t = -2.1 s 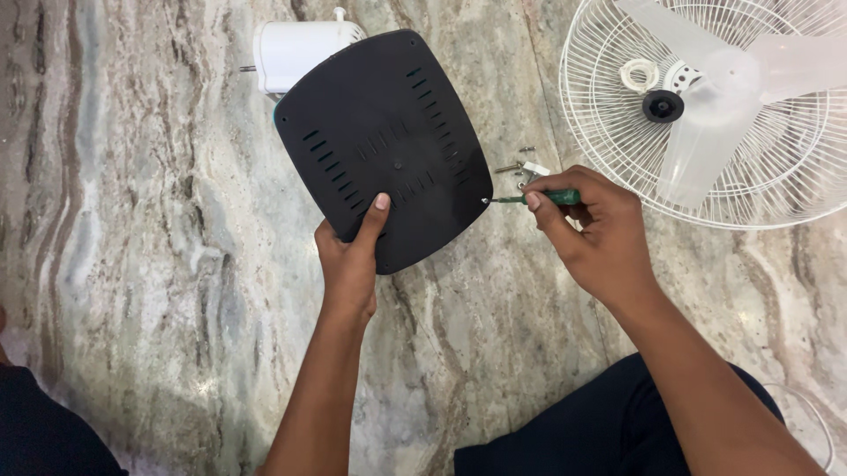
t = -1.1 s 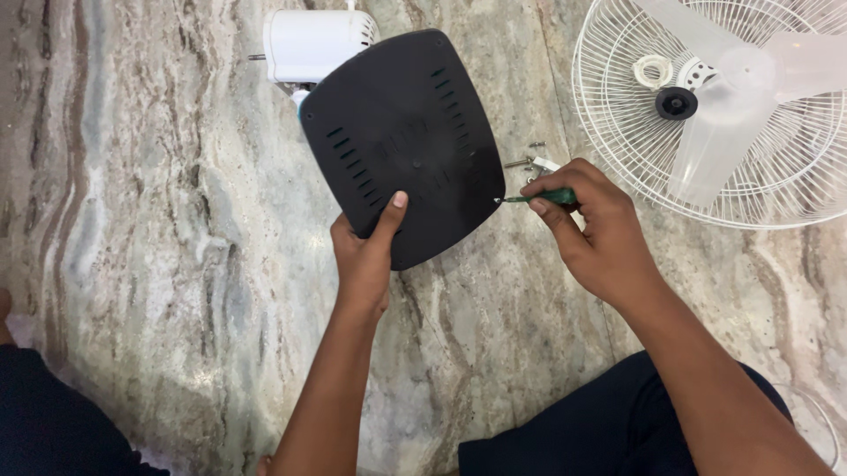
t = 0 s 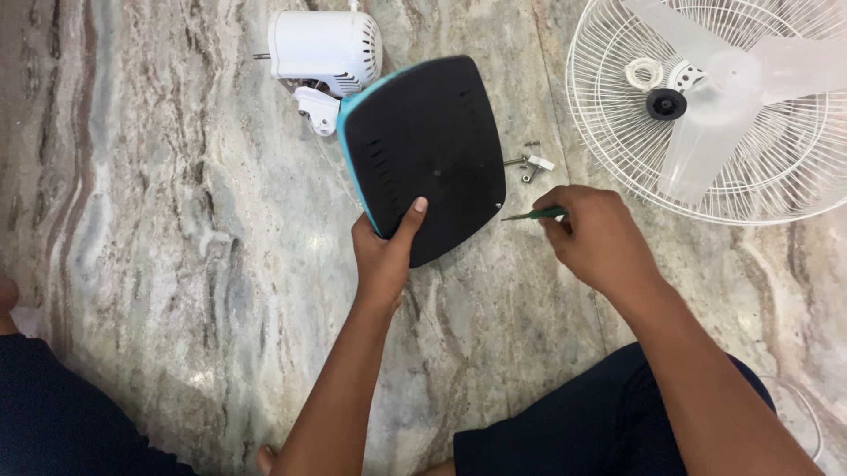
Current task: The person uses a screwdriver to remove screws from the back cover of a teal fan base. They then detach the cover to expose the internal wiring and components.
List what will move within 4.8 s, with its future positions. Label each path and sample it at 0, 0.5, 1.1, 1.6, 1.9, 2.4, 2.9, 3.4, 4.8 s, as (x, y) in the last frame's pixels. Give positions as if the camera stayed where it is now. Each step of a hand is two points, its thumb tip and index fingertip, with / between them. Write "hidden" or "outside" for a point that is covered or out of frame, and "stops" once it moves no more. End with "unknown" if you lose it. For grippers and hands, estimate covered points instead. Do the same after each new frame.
green-handled screwdriver: (540, 214) (629, 147) (531, 207) (531, 206) (530, 206) (534, 205) (546, 197) stops
teal fan base: (348, 126) (362, 119) (365, 126) stops
left hand: (421, 202)/(413, 197) (425, 207)/(414, 203) (429, 212)/(422, 211) stops
right hand: (540, 222)/(539, 209) (623, 159)/(618, 143) (549, 208)/(540, 205) (543, 204)/(543, 212) (541, 204)/(540, 209) (531, 213)/(528, 202) (540, 200)/(538, 196) (536, 196)/(533, 196) (540, 204)/(535, 195)

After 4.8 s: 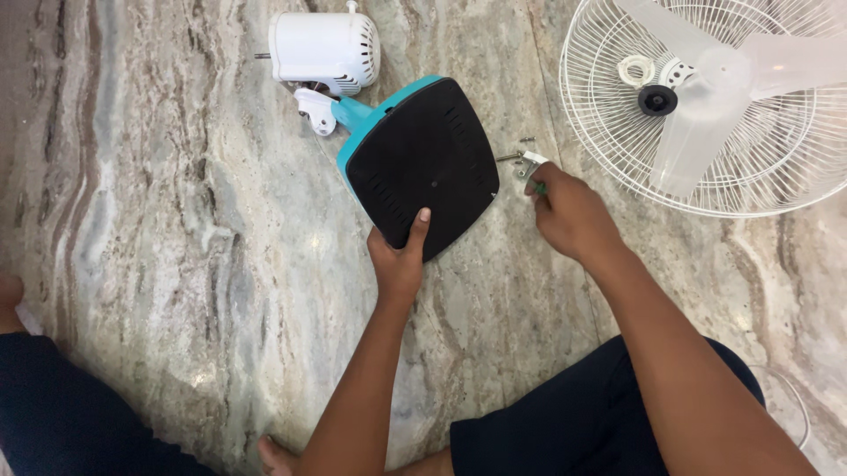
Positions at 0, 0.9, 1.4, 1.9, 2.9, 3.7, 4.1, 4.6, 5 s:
green-handled screwdriver: (537, 189) (504, 183) (567, 176) (560, 173) (533, 162) (553, 50) (437, 63) (430, 76) (429, 48)
black base cover: (422, 169) (420, 170) (417, 170) (423, 173) (463, 160) (448, 185) (437, 186) (441, 180) (440, 171)
teal fan base: (361, 126) (360, 125) (358, 125) (362, 127) (415, 91) (407, 112) (391, 117) (386, 113) (387, 88)
left hand: (426, 210)/(418, 205) (425, 211)/(417, 203) (424, 212)/(418, 209) (429, 217)/(397, 200) (434, 176)/(403, 97) (439, 184)/(409, 116) (429, 186)/(395, 119) (435, 172)/(395, 115) (428, 158)/(391, 100)
right hand: (536, 199)/(531, 190) (497, 197)/(504, 194) (567, 199)/(568, 191) (561, 193)/(563, 186) (500, 189)/(518, 146) (540, 59)/(552, 36) (429, 68)/(424, 52) (429, 67)/(421, 64) (428, 40)/(423, 43)

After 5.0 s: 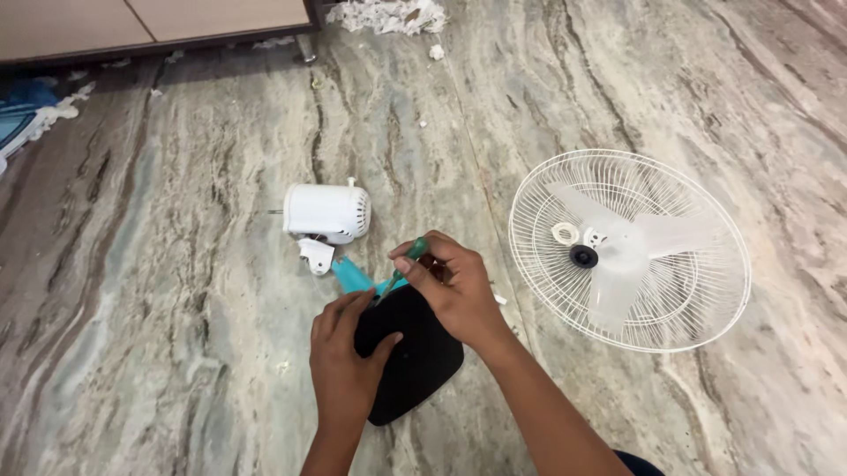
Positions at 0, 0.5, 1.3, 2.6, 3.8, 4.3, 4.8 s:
green-handled screwdriver: (404, 266) (419, 260) (426, 257) (420, 296) (440, 285) (484, 336) (466, 304)
black base cover: (408, 352) (418, 356) (419, 361) (422, 372) (249, 452) (238, 387) (235, 401)
teal fan base: (368, 284) (387, 284) (397, 291) (394, 305) (404, 366) (409, 357) (400, 325)
left hand: (398, 340)/(371, 294) (409, 346)/(388, 294) (418, 349)/(401, 295) (417, 362)/(399, 286) outside (285, 432)/(271, 394) (362, 350)/(364, 329)
right hand: (403, 262)/(399, 261) (415, 255)/(411, 237) (423, 256)/(427, 218) (413, 316)/(411, 301) (431, 274)/(437, 276) (455, 351)/(467, 323) (442, 306)/(454, 297)

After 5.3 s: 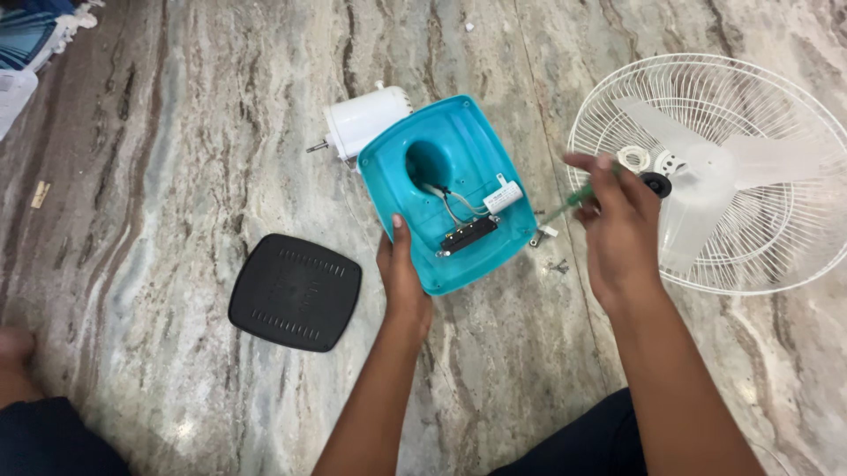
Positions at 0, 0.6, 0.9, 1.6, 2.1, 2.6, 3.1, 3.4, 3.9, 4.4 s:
green-handled screwdriver: (573, 200) (567, 239) (553, 236) (547, 244) (545, 246) (545, 247) (596, 235) (579, 232) (542, 254) (511, 256)
teal fan base: (446, 194) (452, 192) (444, 194) (445, 194) (445, 202) (445, 203) (439, 205) (448, 208) (412, 209) (429, 220)
left hand: (396, 220)/(406, 210) (470, 259)/(446, 236) (458, 258)/(440, 239) (457, 257)/(441, 242) (455, 263)/(437, 246) (455, 264)/(438, 250) (452, 266)/(431, 250) (454, 263)/(435, 248) (419, 259)/(397, 244) (439, 273)/(424, 258)
right hand: (603, 165)/(575, 171) (561, 231)/(563, 214) (544, 241)/(543, 227) (537, 248)/(538, 239) (539, 248)/(540, 242) (537, 252)/(536, 243) (573, 225)/(569, 221) (570, 229)/(572, 231) (535, 257)/(531, 249) (508, 261)/(506, 255)

